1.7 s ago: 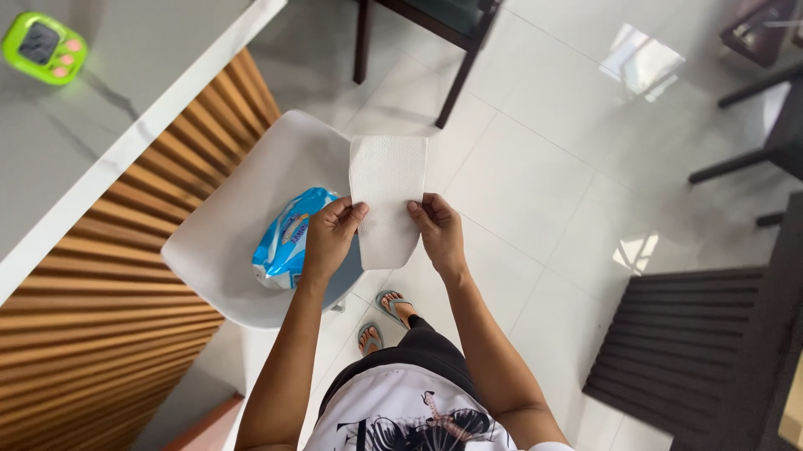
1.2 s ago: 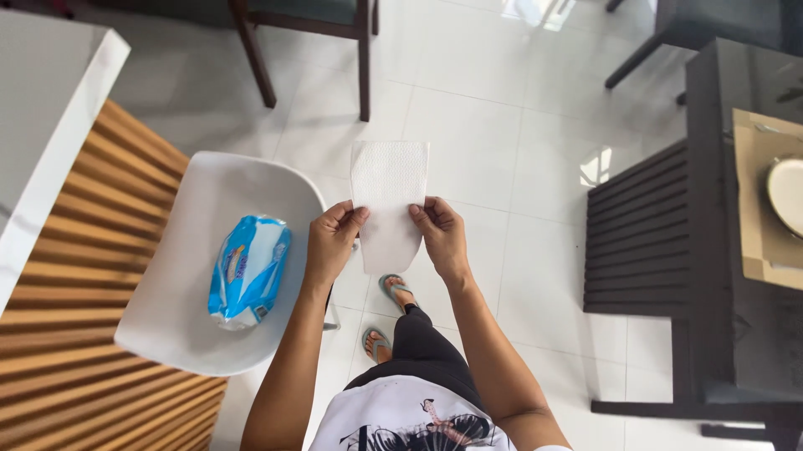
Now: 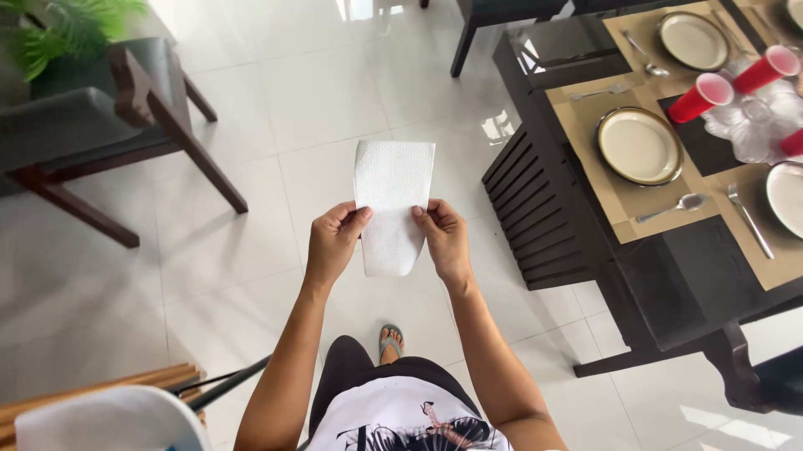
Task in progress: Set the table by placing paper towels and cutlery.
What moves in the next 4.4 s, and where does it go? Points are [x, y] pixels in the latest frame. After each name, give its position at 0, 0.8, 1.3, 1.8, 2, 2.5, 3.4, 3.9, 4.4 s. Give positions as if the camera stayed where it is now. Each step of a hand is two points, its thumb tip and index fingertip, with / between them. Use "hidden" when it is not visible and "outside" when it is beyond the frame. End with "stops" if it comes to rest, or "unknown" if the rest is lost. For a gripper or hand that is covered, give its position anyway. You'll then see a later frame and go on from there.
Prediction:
white folded paper towel: [394, 207] [424, 68] [434, 21] outside outside outside outside outside outside
left hand: [370, 210]/[371, 209] [404, 59]/[406, 65] [415, 5]/[418, 13] outside outside outside outside outside outside
right hand: [417, 206]/[412, 204] [444, 75]/[440, 78] [450, 33]/[447, 35] outside outside outside outside outside outside

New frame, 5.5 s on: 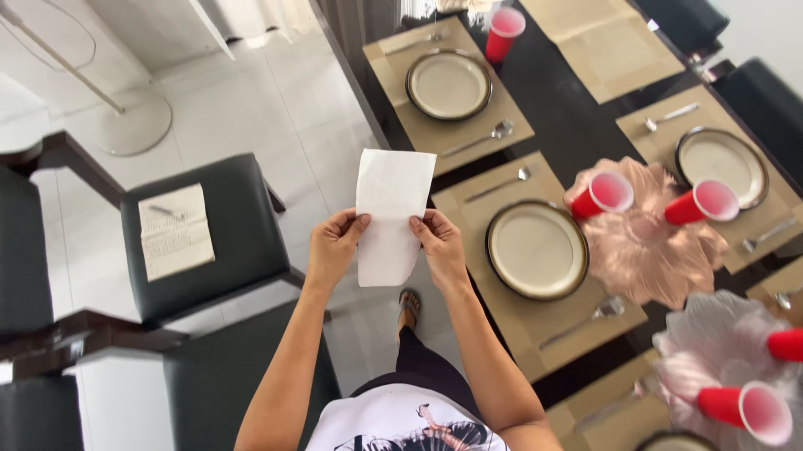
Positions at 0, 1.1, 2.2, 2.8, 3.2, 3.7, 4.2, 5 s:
white folded paper towel: [393, 217] [446, 65] [518, 119] [517, 151] [517, 149] [506, 147] [491, 138] [496, 140]
metal spoon: [477, 140] [477, 140] [477, 140] [490, 147] [488, 148] [486, 110] [473, 96] [477, 106]
left hand: [367, 216]/[371, 213] [428, 52]/[435, 46] [492, 96]/[491, 106] [487, 151]/[480, 145] [487, 154]/[480, 151] [486, 113]/[479, 114] [472, 99]/[466, 102] [476, 109]/[470, 109]
right hand: [412, 217]/[407, 215] [460, 72]/[455, 76] [526, 128]/[525, 129] [526, 159]/[525, 161] [524, 156]/[523, 158] [516, 153]/[514, 157] [499, 143]/[504, 151] [468, 139]/[491, 132]

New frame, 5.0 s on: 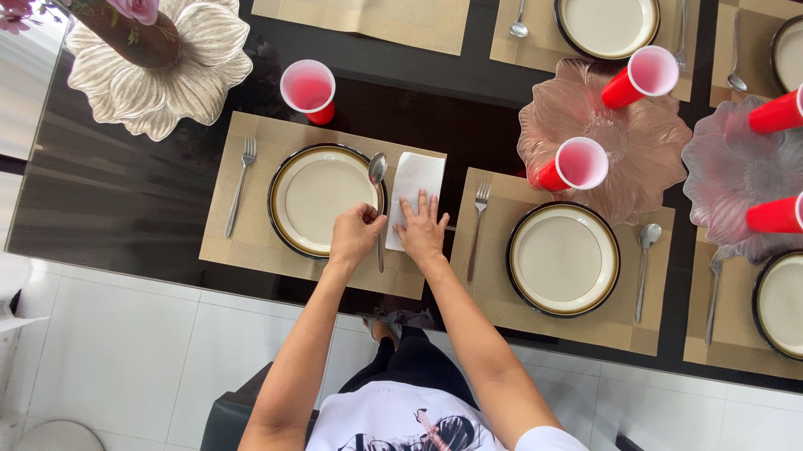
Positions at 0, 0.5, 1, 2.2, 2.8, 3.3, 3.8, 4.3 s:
metal spoon: [379, 209] [383, 206] [390, 204] [422, 197] stops
left hand: [385, 217]/[377, 218] [389, 215]/[382, 216] [397, 210]/[389, 212] [397, 234]/[401, 217] [400, 239]/[409, 211] stops
right hand: [393, 226]/[402, 197] [395, 223]/[403, 192] [403, 206]/[410, 190] [418, 213]/[420, 211] [415, 218]/[417, 216] [417, 216]/[418, 216] [418, 212]/[423, 210] [416, 210]/[423, 207]

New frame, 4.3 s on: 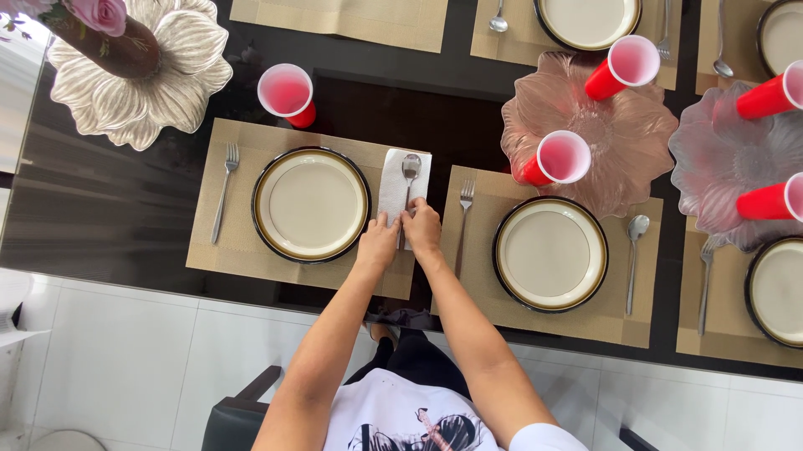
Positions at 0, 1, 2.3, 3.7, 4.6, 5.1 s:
left hand: [388, 238]/[398, 215] [391, 238]/[396, 216] [391, 239]/[394, 215] [387, 223]/[391, 198] [447, 286]/[448, 273] [557, 349]/[539, 340]
right hand: [403, 209]/[411, 205] [415, 208]/[421, 190] [412, 206]/[417, 188] [426, 224]/[434, 205] [500, 330]/[514, 314] [613, 413]/[617, 395]

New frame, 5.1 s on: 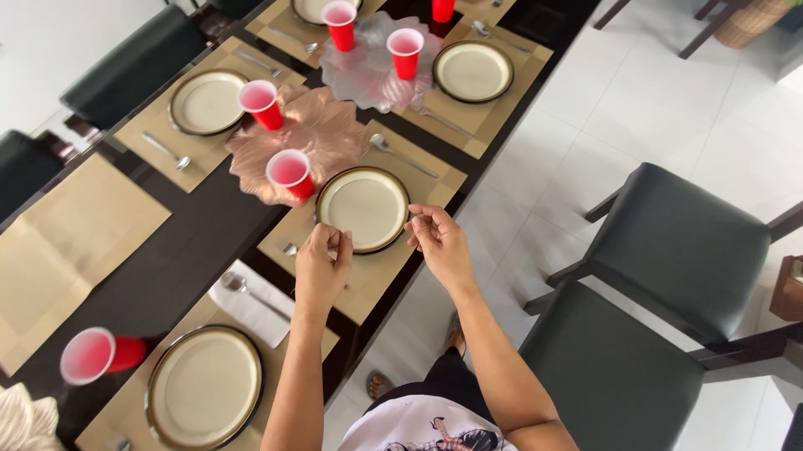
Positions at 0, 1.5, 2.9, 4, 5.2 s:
left hand: [349, 233]/[335, 242] [676, 44]/[673, 36] outside outside outside
right hand: [416, 218]/[410, 209] [730, 64]/[724, 60] outside outside outside

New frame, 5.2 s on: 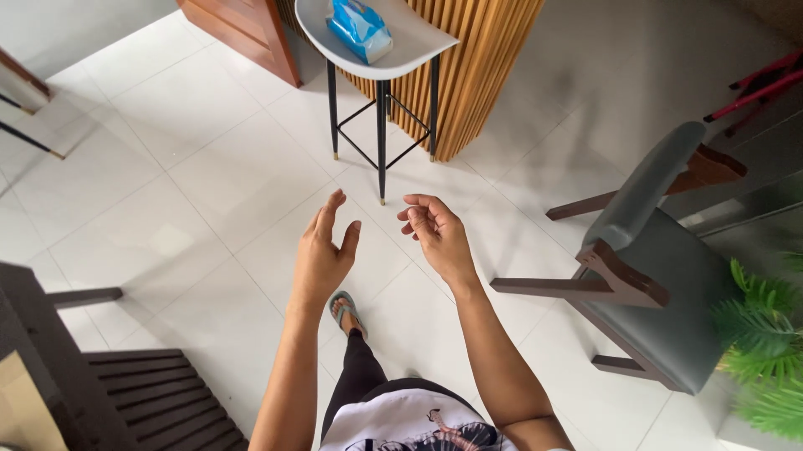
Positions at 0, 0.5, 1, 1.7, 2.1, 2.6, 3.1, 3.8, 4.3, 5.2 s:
left hand: [357, 223]/[338, 191] [302, 81]/[290, 46] [285, 50]/[275, 24] [342, 20]/[341, 20] [357, 30]/[347, 51] [345, 44]/[343, 50] [346, 47]/[342, 56] [344, 45]/[341, 54] [344, 39]/[340, 49] [344, 39]/[342, 47]
right hand: [410, 212]/[404, 203] [354, 83]/[351, 77] [340, 32]/[337, 29] [363, 23]/[358, 19] [359, 33]/[360, 26] [351, 54]/[356, 40] [355, 58]/[358, 42] [358, 54]/[358, 50] [364, 46]/[362, 43] [354, 35]/[358, 38]

